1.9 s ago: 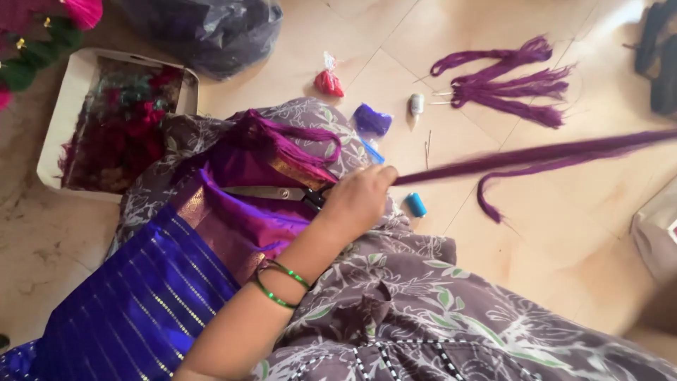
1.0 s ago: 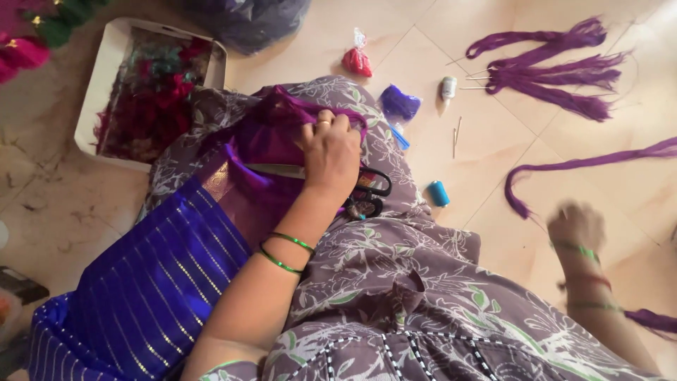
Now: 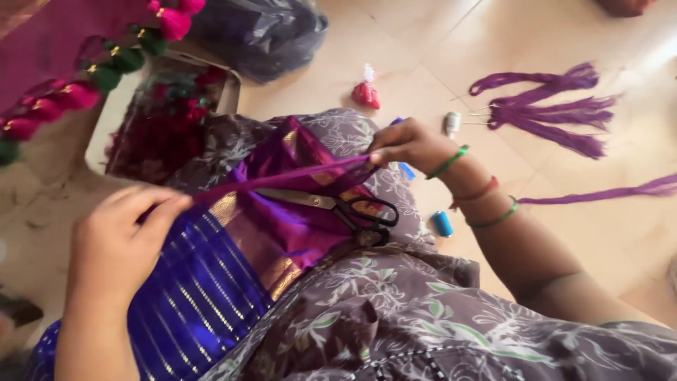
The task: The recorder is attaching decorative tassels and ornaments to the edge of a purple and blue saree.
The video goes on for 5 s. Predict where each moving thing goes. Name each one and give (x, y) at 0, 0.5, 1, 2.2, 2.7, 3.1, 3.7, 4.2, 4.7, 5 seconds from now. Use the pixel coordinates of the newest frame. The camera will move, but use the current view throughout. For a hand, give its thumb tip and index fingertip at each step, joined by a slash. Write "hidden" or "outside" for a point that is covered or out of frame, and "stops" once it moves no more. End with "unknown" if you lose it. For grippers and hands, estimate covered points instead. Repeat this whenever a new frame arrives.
purple silk thread bundle: (277, 178) (216, 205) (239, 183) (233, 217) (231, 215) (232, 215) (228, 215) (229, 217) (179, 245) (209, 217)
blue comb: (406, 169) (406, 169) (406, 169) hidden (376, 75) (388, 90) (414, 95) (390, 124) (371, 159) (371, 159)
small bag of blue beads: (415, 129) (415, 129) (415, 129) (408, 128) (402, 157) stops
left hand: (189, 203)/(188, 197) (170, 216)/(145, 206) (133, 245)/(130, 223) (317, 171)/(313, 172) (317, 169)/(312, 170) (304, 166)/(291, 152) (288, 169)/(280, 163) (292, 175)/(285, 170) (248, 195)/(247, 191) (175, 227)/(170, 222)
right hand: (380, 159)/(374, 158) (329, 172)/(328, 169) (390, 135)/(385, 131) (395, 151)/(390, 144) (397, 127)/(398, 100) (405, 120)/(406, 101) (419, 128)/(419, 121) (407, 141)/(410, 130) (296, 211)/(294, 204) (288, 171)/(291, 181)

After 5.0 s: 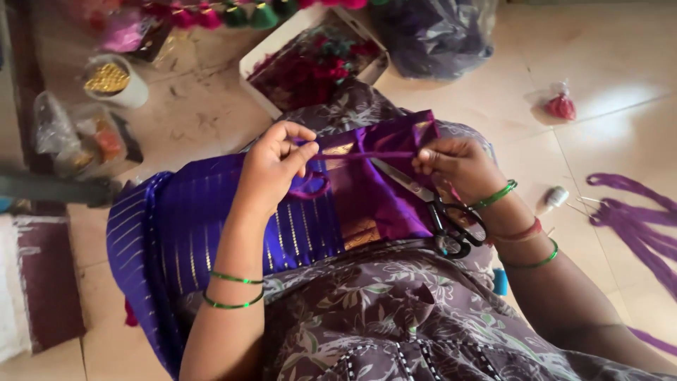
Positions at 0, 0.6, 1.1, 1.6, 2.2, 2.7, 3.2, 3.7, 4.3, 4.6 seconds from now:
purple silk thread bundle: (333, 158) (297, 162) (293, 165) (321, 179) (321, 182) (320, 175) (313, 168) (288, 150) (307, 144) (305, 154)
black-handled scissors: (431, 199) (431, 199) (431, 199) (434, 201) (463, 213) (394, 172) (407, 210) (411, 195) stops
left hand: (317, 149)/(314, 143) (380, 136)/(379, 121) (381, 149)/(378, 145) (339, 114)/(333, 115) (347, 105)/(342, 105) (346, 110)/(346, 111) (335, 109)/(335, 113) (386, 160)/(388, 156) (395, 143)/(393, 144) (398, 147)/(397, 147)
right hand: (420, 156)/(415, 166) (384, 147)/(383, 145) (393, 147)/(391, 150) (447, 215)/(449, 203) (468, 257)/(470, 241) (408, 202)/(402, 206) (436, 248)/(436, 222) (396, 161)/(387, 143) (458, 134)/(459, 126) (560, 209)/(575, 205)

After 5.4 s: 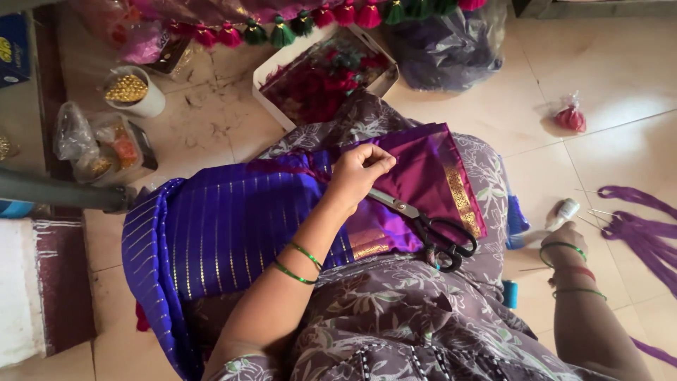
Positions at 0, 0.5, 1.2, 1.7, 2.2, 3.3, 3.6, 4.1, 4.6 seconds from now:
purple silk thread bundle: (296, 167) (316, 157) (268, 191) (264, 196) stops
sewing needle: hidden hidden hidden hidden (409, 151) (394, 151) (391, 157) stops
left hand: (393, 162)/(391, 161) (448, 202)/(450, 201) outside (385, 163)/(387, 160) (391, 182)/(392, 181) (379, 155)/(381, 151) stops
right hand: (549, 236)/(569, 229) (566, 237)/(574, 240) (562, 157)/(565, 155) (426, 164)/(423, 134) (402, 180)/(395, 166) (403, 172)/(401, 155) (397, 175)/(396, 170) stops

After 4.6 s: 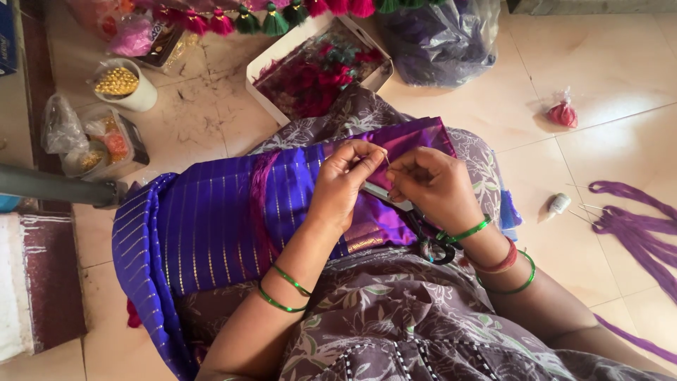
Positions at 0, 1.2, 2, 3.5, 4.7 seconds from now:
purple silk thread bundle: (259, 201) (254, 204) (254, 204) (447, 131) (395, 164)
sewing needle: (387, 160) (387, 185) (379, 182) hidden (315, 225)
left hand: (378, 156)/(378, 154) (383, 171)/(382, 169) (381, 173)/(384, 166) (371, 171)/(373, 164) (328, 200)/(326, 206)
right hand: (394, 178)/(394, 171) (395, 166)/(396, 154) (393, 161)/(391, 147) (546, 106)/(555, 95) (475, 138)/(471, 148)

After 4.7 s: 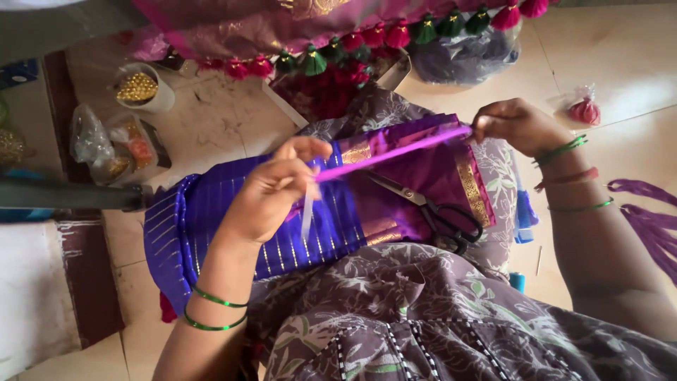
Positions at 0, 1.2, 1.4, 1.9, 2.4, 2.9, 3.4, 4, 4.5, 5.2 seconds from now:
purple silk thread bundle: (391, 155) (413, 138) (460, 105) (463, 97) (402, 121) (351, 132) (374, 142) (374, 144) (377, 147) (477, 117)
sewing needle: (308, 212) hidden hidden hidden hidden hidden hidden hidden hidden (644, 29)
left hand: (320, 187)/(318, 194) (385, 171)/(385, 186) (356, 157)/(361, 173) (320, 135)/(334, 142) (293, 127)/(298, 125) (234, 123)/(244, 130) (352, 150)/(354, 131) (374, 162)/(372, 157) (382, 167)/(377, 158) (361, 186)/(357, 187)
right hand: (476, 129)/(473, 139) (488, 82)/(482, 63) (650, 18)/(647, 5) outside/(655, 40) (538, 56)/(545, 46) (452, 94)/(449, 89) (396, 138)/(394, 132) (387, 146)/(383, 142) (389, 153)/(387, 148) (660, 31)/(655, 17)

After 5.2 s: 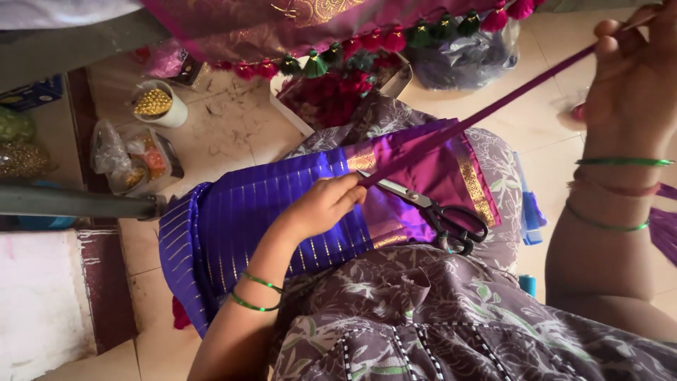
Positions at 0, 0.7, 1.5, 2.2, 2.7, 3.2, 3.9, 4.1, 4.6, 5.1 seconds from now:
purple silk thread bundle: (476, 117) (466, 118) (397, 137) (398, 165) (538, 180) (613, 206) outside stops
blue comb: (526, 201) (526, 201) (526, 201) (526, 201) (526, 201) (526, 201) (526, 201) (526, 201) (532, 181) (528, 184)
sewing needle: (638, 23) (624, 38) (455, 103) hidden hidden hidden hidden hidden hidden hidden
purple and blue saree: (301, 206) (301, 206) (301, 206) (301, 206) (301, 206) (301, 206) (301, 206) (301, 206) (378, 182) (324, 198)
left hand: (362, 191)/(358, 191) (345, 187)/(339, 190) (357, 162)/(352, 164) (420, 190)/(407, 112) (390, 180)/(388, 173) (401, 172)/(392, 173) (394, 177)/(387, 177) (395, 176)/(388, 178) (383, 219)/(377, 200) (377, 229)/(366, 219)
right hand: (654, 25)/(648, 11) (665, 31)/(637, 37) (470, 95)/(463, 94) (402, 159)/(407, 145) outside outside (525, 210)/(544, 194) (501, 219)/(506, 195) (534, 210)/(538, 200) (495, 173)/(492, 164)

